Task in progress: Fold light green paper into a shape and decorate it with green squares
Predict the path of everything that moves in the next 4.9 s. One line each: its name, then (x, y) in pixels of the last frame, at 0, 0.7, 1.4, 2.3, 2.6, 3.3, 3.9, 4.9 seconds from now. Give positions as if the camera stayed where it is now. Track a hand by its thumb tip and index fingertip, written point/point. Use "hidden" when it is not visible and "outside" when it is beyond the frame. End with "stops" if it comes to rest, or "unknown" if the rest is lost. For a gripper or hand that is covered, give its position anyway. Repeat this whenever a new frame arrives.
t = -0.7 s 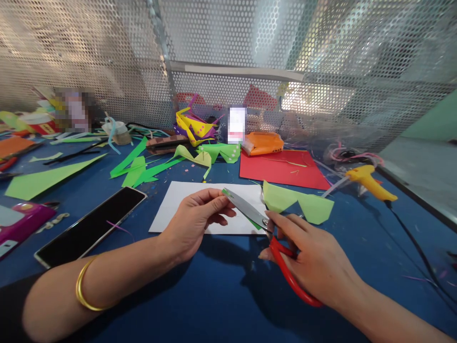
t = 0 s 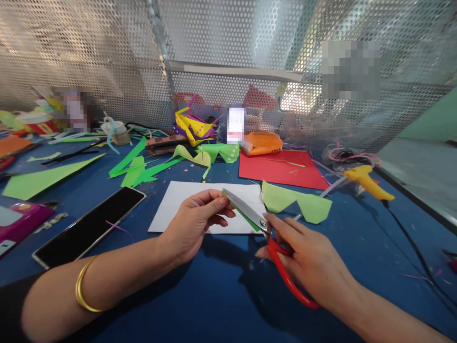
red and yellow handled scissors: (271, 235) (271, 236) (283, 227) (291, 218) (287, 221) (291, 217) (288, 215) (267, 190)
narrow green paper strip: (241, 212) (243, 215) (251, 224) (258, 215) (255, 218) (260, 211) (258, 212) (235, 213)
left hand: (232, 197)/(230, 205) (234, 200)/(230, 207) (246, 215)/(242, 222) (236, 212)/(236, 213) (236, 216)/(234, 220) (162, 160)/(163, 157) (218, 208)/(224, 206) (234, 201)/(235, 231)
right hand: (262, 249)/(263, 215) (263, 246)/(261, 218) (264, 242)/(262, 219) (274, 233)/(271, 209) (271, 237)/(269, 212) (271, 223)/(271, 209) (271, 223)/(269, 210) (249, 199)/(250, 186)

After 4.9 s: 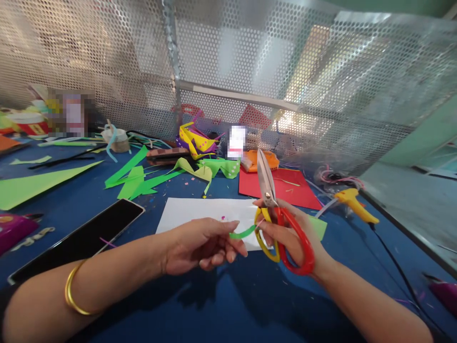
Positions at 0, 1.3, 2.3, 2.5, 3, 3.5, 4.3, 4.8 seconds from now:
red and yellow handled scissors: (274, 212) (261, 220) (263, 220) (264, 215) (265, 217) (269, 220) (273, 216) (273, 217)
narrow green paper strip: (243, 233) (247, 248) (183, 171) (197, 173) (230, 220) (238, 217) (243, 211) (243, 212)
left hand: (243, 221)/(243, 253) (258, 247)/(242, 258) (180, 176)/(178, 182) (199, 176)/(196, 181) (238, 220)/(233, 225) (238, 215)/(233, 222) (184, 183)/(186, 178) unknown
right hand: (257, 221)/(257, 206) (246, 233)/(249, 213) (248, 224)/(249, 216) (249, 226)/(251, 213) (247, 230)/(249, 213) (250, 228)/(253, 214) (257, 222)/(257, 210) (256, 222)/(256, 211)

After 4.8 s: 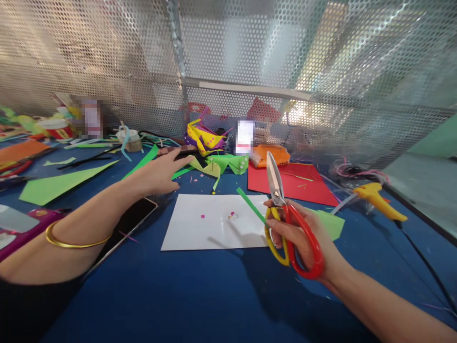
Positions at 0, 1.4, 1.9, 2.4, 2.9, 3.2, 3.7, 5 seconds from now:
red and yellow handled scissors: (283, 212) (273, 220) (270, 220) (272, 221) (280, 216) (273, 220) (277, 217) (278, 230)
narrow green paper strip: (252, 207) (245, 220) (246, 219) (245, 221) (240, 211) (244, 218) (239, 211) (210, 192)
right hand: (266, 217)/(266, 206) (253, 233)/(256, 216) (253, 233)/(254, 219) (253, 233)/(254, 219) (260, 225)/(263, 211) (253, 236)/(257, 218) (254, 234)/(261, 214) (274, 242)/(265, 210)

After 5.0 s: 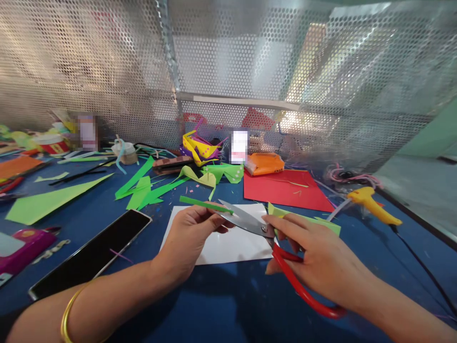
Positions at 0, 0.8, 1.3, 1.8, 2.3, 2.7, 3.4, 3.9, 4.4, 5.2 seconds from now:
red and yellow handled scissors: (275, 242) (275, 243) (276, 243) (276, 242) (279, 230) (291, 215) (275, 233) (273, 236) (275, 233) (290, 255)
narrow green paper strip: (205, 205) (205, 204) (204, 204) (206, 202) (211, 203) (216, 212) (232, 234) (234, 236) (250, 298) (221, 239)
left hand: (226, 215)/(231, 217) (230, 213)/(232, 219) (232, 212)/(232, 220) (232, 213)/(232, 220) (229, 210)/(234, 219) (234, 217)/(241, 226) (252, 242)/(254, 256) (252, 246)/(250, 265) (249, 317)/outside (235, 224)/(236, 229)
right hand: (271, 255)/(261, 221) (273, 255)/(259, 224) (273, 253)/(259, 222) (269, 252)/(259, 224) (270, 242)/(265, 219) (275, 225)/(268, 212) (256, 250)/(254, 227) (253, 250)/(252, 231) (257, 252)/(255, 233) (278, 272)/(272, 254)

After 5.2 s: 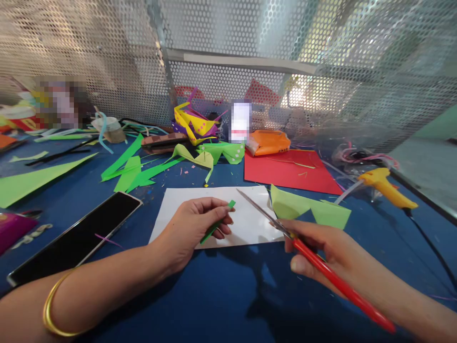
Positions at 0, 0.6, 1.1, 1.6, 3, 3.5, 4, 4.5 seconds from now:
red and yellow handled scissors: (294, 241) (285, 251) (283, 250) hidden (285, 247) (285, 244) stops
narrow green paper strip: (216, 225) (219, 232) (217, 234) (217, 234) (219, 232) (219, 229) (219, 229) (218, 223)
right hand: (280, 259)/(273, 239) (272, 271)/(282, 267) (272, 270)/(273, 261) unknown

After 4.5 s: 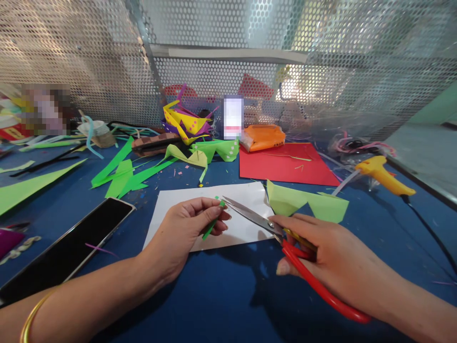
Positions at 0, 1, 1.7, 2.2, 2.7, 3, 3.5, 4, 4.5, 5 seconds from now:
right hand: (273, 260)/(265, 222) (274, 262)/(269, 244) (274, 261)/(274, 250) (277, 257)/(279, 255) (276, 260)/(267, 225) (277, 263)/(264, 233) (277, 258)/(265, 240) (275, 257)/(272, 245) (271, 260)/(275, 251) (272, 262)/(279, 253)

